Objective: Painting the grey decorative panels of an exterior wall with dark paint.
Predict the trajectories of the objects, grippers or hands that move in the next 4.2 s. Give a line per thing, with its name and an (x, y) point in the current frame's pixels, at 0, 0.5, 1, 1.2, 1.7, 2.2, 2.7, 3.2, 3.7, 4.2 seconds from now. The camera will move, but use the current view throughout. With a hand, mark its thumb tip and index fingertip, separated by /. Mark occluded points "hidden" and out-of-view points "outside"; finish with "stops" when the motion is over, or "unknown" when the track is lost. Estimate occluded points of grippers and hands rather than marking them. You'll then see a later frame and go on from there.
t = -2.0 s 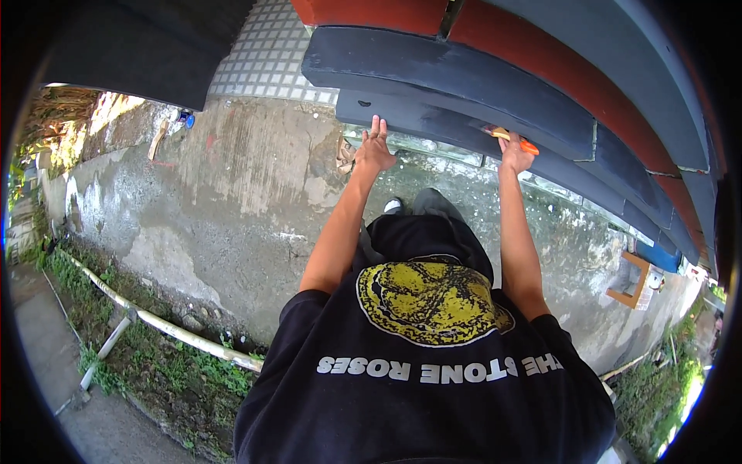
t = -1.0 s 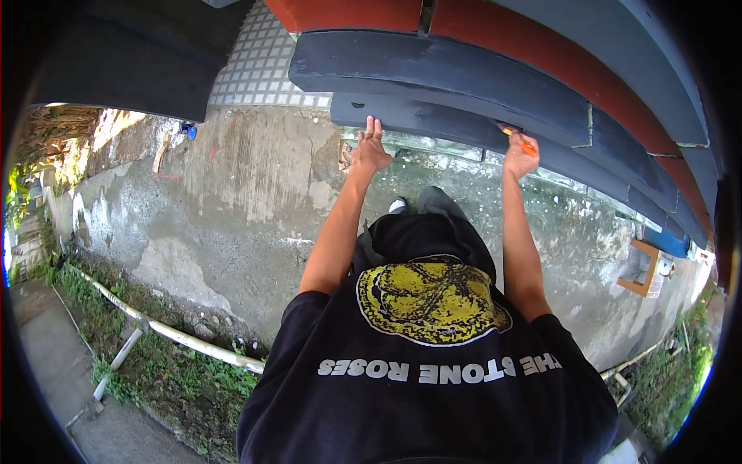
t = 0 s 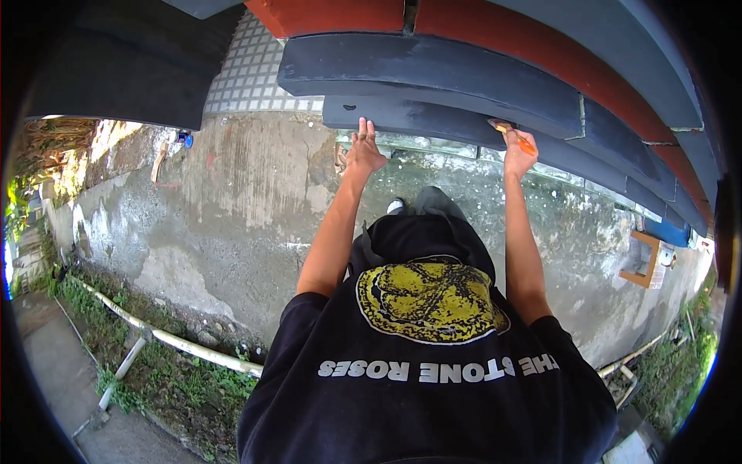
paintbrush with orange handle: (512, 135) (422, 116) (453, 124) (474, 134) (472, 140) (539, 149) (462, 119) (510, 131) (531, 147) (542, 156)
right hand: (512, 130)/(515, 132) (424, 116)/(427, 115) (452, 121)/(453, 120) (470, 132)/(473, 127) (472, 139)/(472, 132) (534, 144)/(534, 143) (461, 115)/(463, 113) (506, 125)/(509, 123) (528, 139)/(531, 140) (538, 147)/(539, 148)

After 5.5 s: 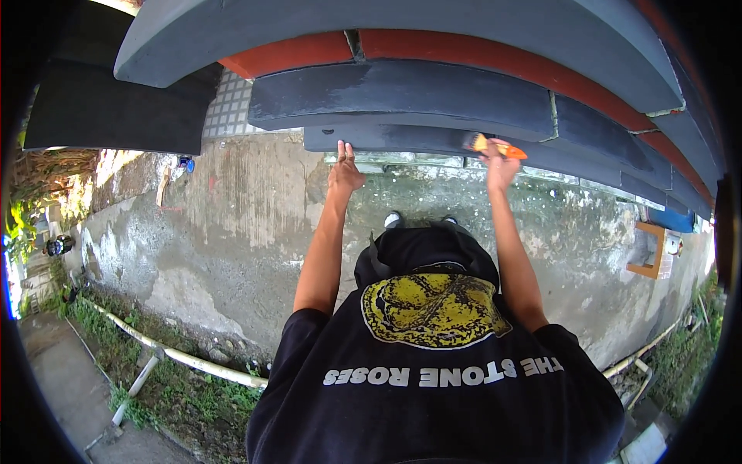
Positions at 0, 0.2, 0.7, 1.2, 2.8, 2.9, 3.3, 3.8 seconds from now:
paintbrush with orange handle: (495, 146) (429, 135) (471, 140) (510, 152) (492, 344) (497, 335) (527, 316) (546, 322)
right hand: (486, 141)/(487, 139) (426, 132)/(428, 129) (466, 134)/(468, 132) (505, 144)/(506, 143) (502, 338)/(496, 341) (502, 337)/(494, 339) (527, 318)/(525, 318) (551, 313)/(545, 313)

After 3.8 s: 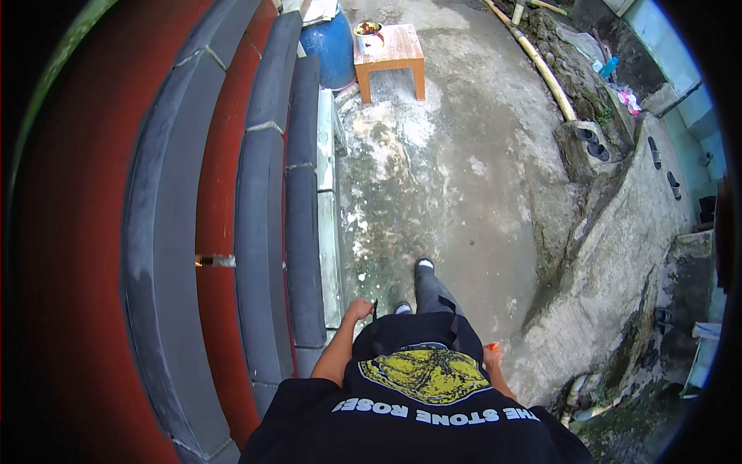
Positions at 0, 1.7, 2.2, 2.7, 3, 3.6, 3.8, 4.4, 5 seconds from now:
paintbrush with orange handle: (492, 347) (452, 86) (393, 25) (369, 32) (365, 39) (374, 27) (372, 32) (367, 40) (377, 26)
left hand: (372, 309)/(370, 312) (353, 91)/(353, 94) (361, 46)/(359, 51) (362, 48)/(364, 52) stops
right hand: (481, 344)/(482, 348) (447, 88)/(449, 91) (394, 25)/(396, 24) (370, 31)/(371, 32) (365, 39)/(366, 40) (373, 26)/(373, 28) (371, 31)/(372, 33) (368, 40)/(367, 41) (381, 23)/(380, 25)

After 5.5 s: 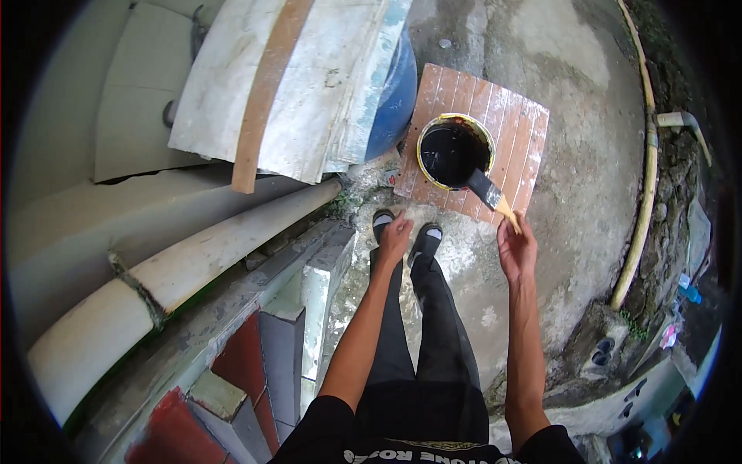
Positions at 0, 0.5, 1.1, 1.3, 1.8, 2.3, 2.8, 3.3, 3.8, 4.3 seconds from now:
paintbrush with orange handle: (500, 202) (456, 267) (337, 357) (322, 391) (323, 430) (316, 453) (312, 455) (298, 458) (296, 462) (292, 463)
left hand: (412, 225)/(404, 213) (374, 355)/(374, 355) (422, 410)/(427, 407) (438, 405)/(441, 400) (429, 423)/(431, 416) (400, 440)/(402, 435) (397, 451)/(399, 446) (348, 455)/(347, 451) outside (307, 460)/(296, 458)
right hand: (524, 219)/(516, 214) (484, 268)/(474, 265) (342, 355)/(340, 349) (320, 391)/(322, 387) (316, 430)/(321, 427) (310, 454)/(314, 452) (309, 457)/(312, 454) (298, 460)/(296, 456) (294, 463)/(293, 460) outside/(292, 463)

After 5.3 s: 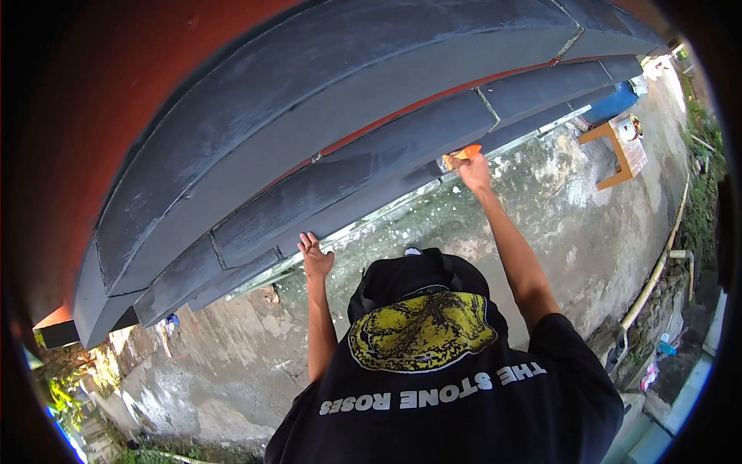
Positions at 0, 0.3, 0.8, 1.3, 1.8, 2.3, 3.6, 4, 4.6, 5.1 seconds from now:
paintbrush with orange handle: (459, 157) (480, 147) (485, 151) (413, 177) (478, 142) (479, 146) (453, 155) (411, 181) (437, 159) (438, 174)
right hand: (457, 156)/(459, 154) (471, 148)/(471, 144) (476, 152)/(478, 149) (417, 176)/(417, 169) (471, 139)/(472, 143) (471, 141)/(473, 142) (442, 151)/(448, 156) (407, 179)/(412, 179) (432, 156)/(435, 154) (436, 173)/(435, 166)

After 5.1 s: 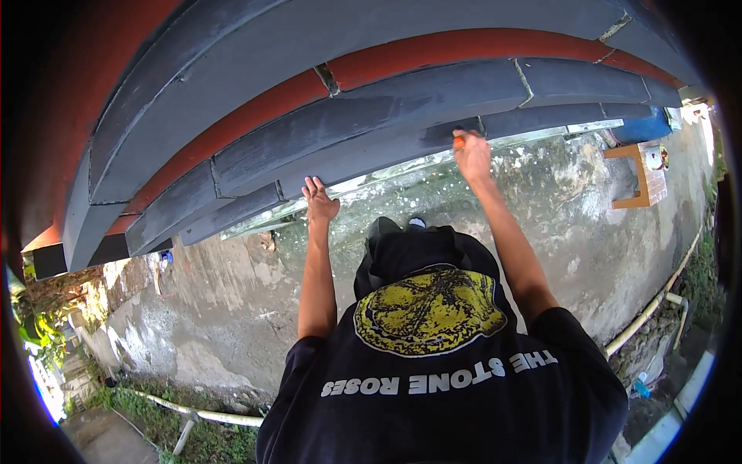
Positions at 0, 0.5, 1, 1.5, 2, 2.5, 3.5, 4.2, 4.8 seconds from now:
paintbrush with orange handle: (459, 142) (491, 135) (385, 161) (461, 133) (412, 153) (409, 145) (440, 131) (485, 123) (463, 130)
right hand: (458, 140)/(457, 133) (482, 135)/(483, 130) (384, 162)/(383, 155) (453, 138)/(455, 131) (405, 154)/(408, 150) (407, 147)/(405, 139) (435, 130)/(440, 131) (475, 115)/(480, 117) (451, 123)/(454, 122)

